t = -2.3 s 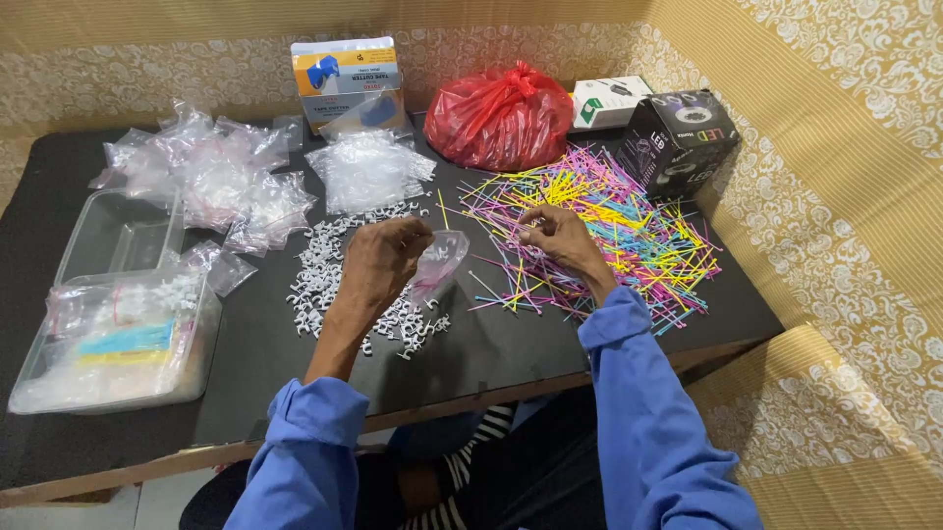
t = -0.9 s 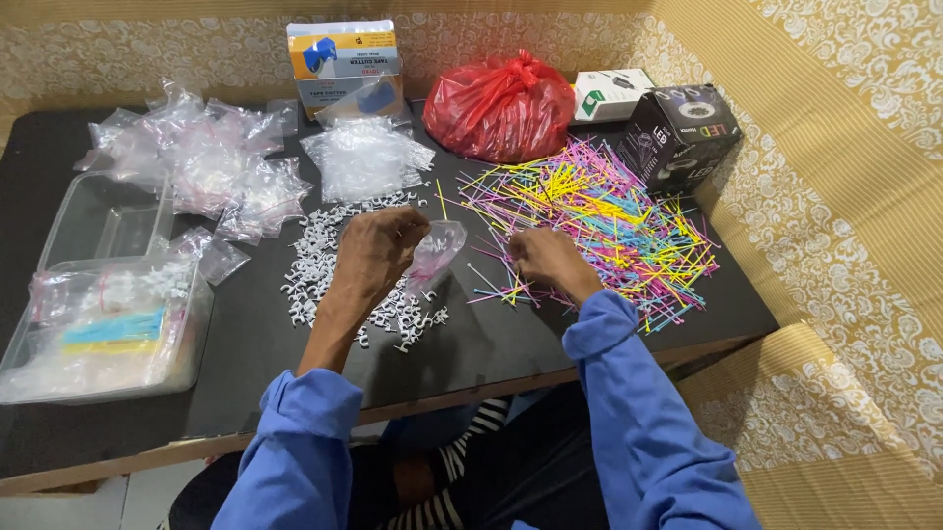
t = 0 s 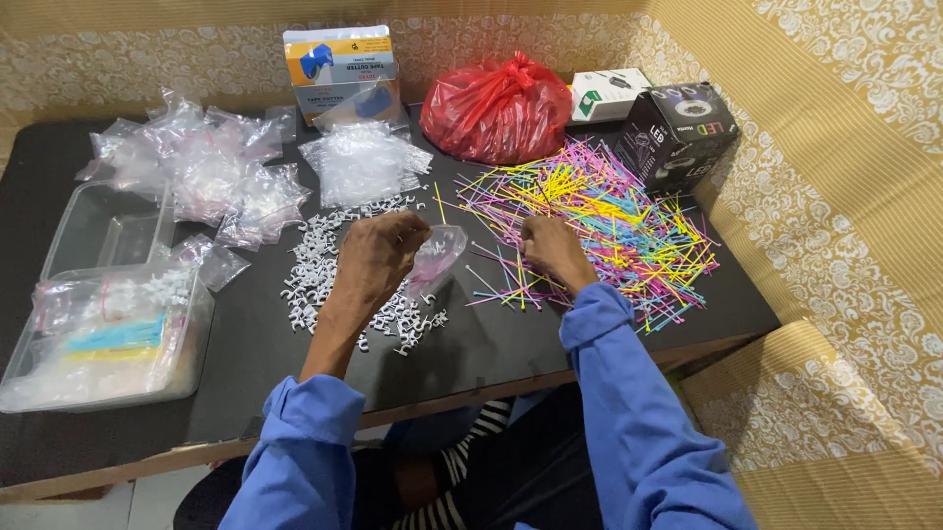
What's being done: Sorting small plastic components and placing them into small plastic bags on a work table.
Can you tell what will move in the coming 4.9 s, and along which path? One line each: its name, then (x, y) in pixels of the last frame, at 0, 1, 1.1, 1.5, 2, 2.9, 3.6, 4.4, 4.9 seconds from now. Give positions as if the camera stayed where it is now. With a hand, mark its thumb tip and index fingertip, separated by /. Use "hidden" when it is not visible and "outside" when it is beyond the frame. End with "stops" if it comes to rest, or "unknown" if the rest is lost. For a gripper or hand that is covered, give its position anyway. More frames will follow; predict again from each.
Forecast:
bunch of magenta plastic sticks: hidden (481, 258) (477, 262) (502, 233) (484, 264) (490, 268) (504, 263) (502, 208) (432, 242)
right hand: (526, 246)/(523, 243) (500, 255)/(494, 246) (496, 254)/(487, 244) (505, 239)/(504, 235) (505, 271)/(503, 267) (513, 265)/(510, 267) (515, 262)/(510, 258) (514, 216)/(517, 209) (444, 245)/(441, 233)

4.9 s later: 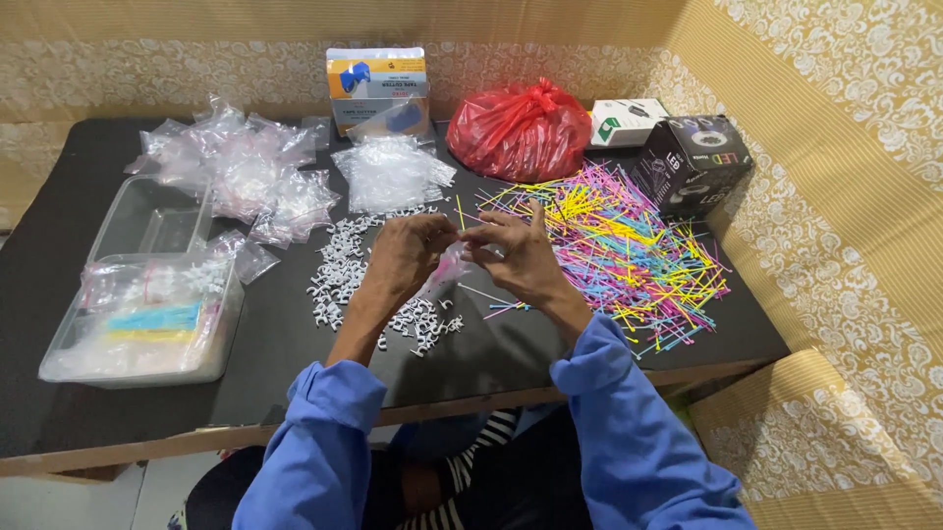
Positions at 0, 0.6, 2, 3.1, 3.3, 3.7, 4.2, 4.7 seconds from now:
clear zip bag with magenta sticks: (446, 269) (452, 275) (427, 261) (429, 269) (429, 267) (425, 267) (421, 269) (436, 258)
left hand: (451, 237)/(459, 238) (454, 245)/(457, 244) (399, 259)/(390, 255) (409, 264)/(403, 258) (406, 261)/(401, 254) (398, 258)/(395, 251) (399, 260)/(387, 249) (406, 260)/(397, 254)
right hand: (465, 254)/(463, 242) (458, 290)/(464, 277) (445, 268)/(448, 260) (438, 281)/(436, 271) (443, 277)/(450, 266) (443, 273)/(439, 259) (447, 263)/(449, 253) (469, 234)/(472, 231)

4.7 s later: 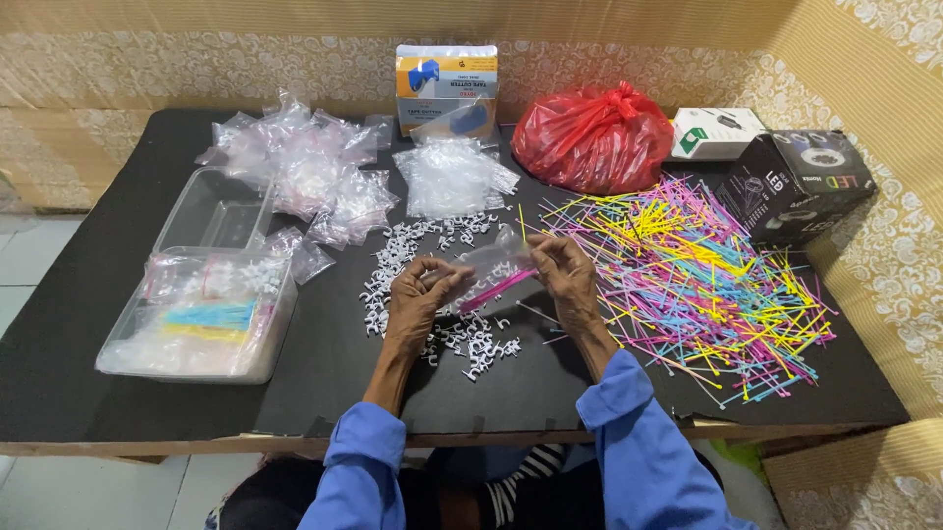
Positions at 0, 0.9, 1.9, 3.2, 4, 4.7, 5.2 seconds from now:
clear zip bag with magenta sticks: (494, 274) (495, 273) (481, 281) (479, 277) (300, 294) (208, 324) (200, 324)
left hand: (462, 273)/(453, 266) (472, 273)/(470, 274) (457, 265)/(457, 262) (439, 259)/(439, 262) (220, 329)/(212, 335) (136, 358)/(123, 356) (120, 362)/(97, 338)
right hand: (532, 250)/(535, 248) (534, 247)/(523, 258) (498, 298)/(498, 254) (507, 281)/(503, 266) (319, 281)/(325, 253) (239, 329)/(230, 313) (224, 355)/(215, 331)

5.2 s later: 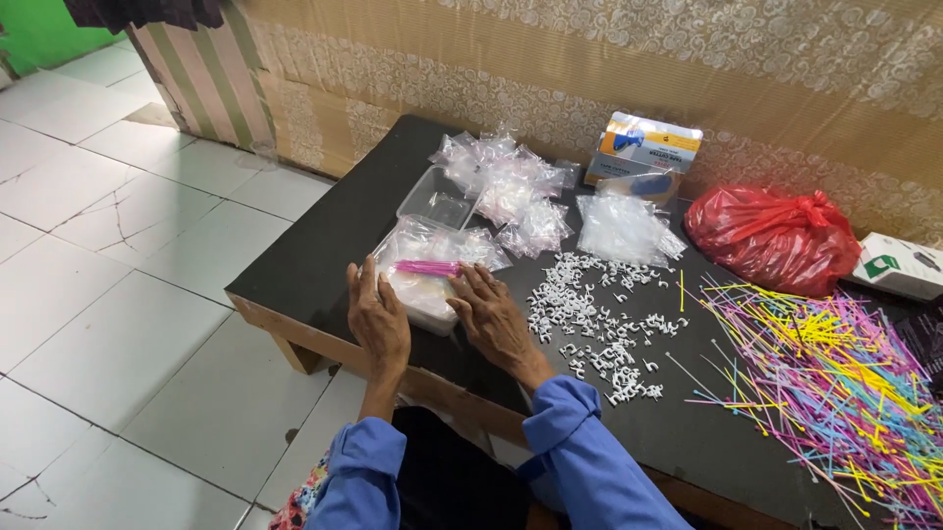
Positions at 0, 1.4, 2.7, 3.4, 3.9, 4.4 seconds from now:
small clear zip bag: hidden hidden (545, 246) (575, 248) (582, 268) (583, 280)
left hand: (381, 279)/(373, 257) (537, 297)/(540, 289) (525, 267)/(533, 252) (545, 260)/(540, 250) (581, 282)/(580, 270) (569, 284)/(578, 280)
right hand: (449, 302)/(446, 282) (547, 271)/(552, 248) (549, 263)/(546, 245) (590, 250)/(588, 245) (593, 278)/(587, 270) (588, 283)/(597, 282)

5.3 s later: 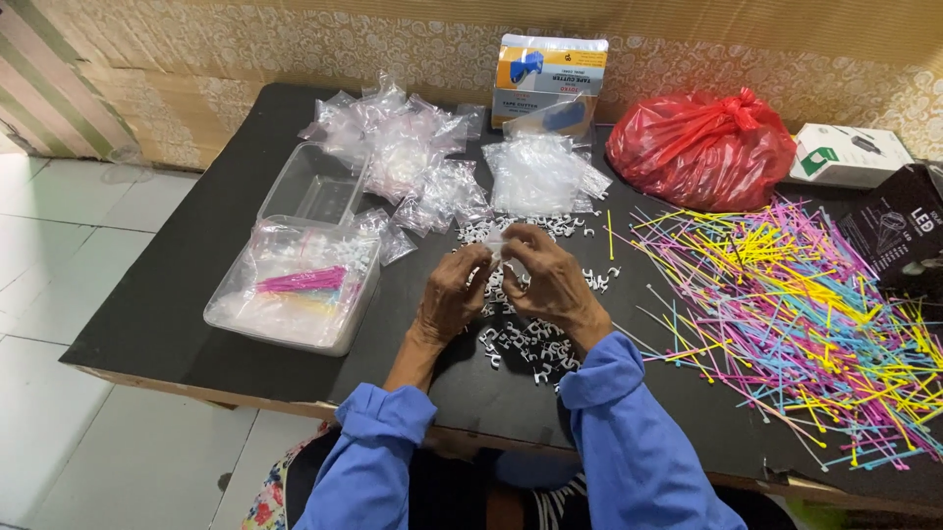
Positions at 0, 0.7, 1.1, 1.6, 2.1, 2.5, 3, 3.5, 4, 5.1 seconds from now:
small clear zip bag: (495, 258) (495, 249) (500, 259) (501, 259) (487, 267) (452, 278) (442, 283) (467, 285) (478, 281) (474, 277)
white plastic cable clip: hidden hidden hidden hidden hidden hidden (490, 272) (514, 273) (482, 259) hidden
left hand: (494, 266)/(493, 268) (480, 244)/(478, 243) (490, 255)/(488, 252) (493, 258)/(493, 257) (474, 258)/(474, 257) (441, 262)/(442, 266) (434, 282)/(434, 279) (465, 283)/(462, 276) (478, 281)/(474, 271) (474, 274)/(469, 265)
right hand: (507, 270)/(500, 260) (509, 262)/(511, 260) (493, 280)/(513, 217) (500, 274)/(502, 226) (500, 286)/(507, 281) (492, 278)/(504, 249) (501, 292)/(490, 281) (514, 285)/(511, 265) (485, 272)/(481, 253) (503, 318)/(502, 290)

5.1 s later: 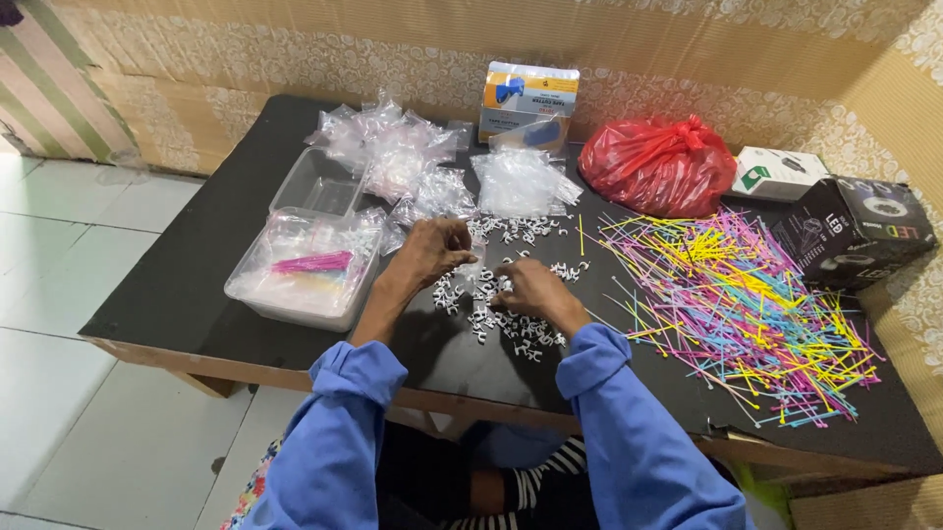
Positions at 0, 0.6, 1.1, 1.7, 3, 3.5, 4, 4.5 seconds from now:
white plastic cable clip: (495, 297) (506, 264) (481, 239) hidden hidden hidden hidden hidden
left hand: (472, 261)/(469, 253) (475, 266)/(470, 253) (481, 268)/(475, 253) (480, 258)/(473, 249) (475, 266)/(468, 253) (485, 261)/(479, 253) (496, 255)/(493, 251) (491, 261)/(489, 258)
right hand: (498, 300)/(497, 277) (509, 277)/(506, 268) (481, 249)/(478, 233) (499, 244)/(487, 235) (492, 245)/(493, 231) (485, 258)/(481, 247) (496, 275)/(485, 259) (499, 275)/(496, 272)

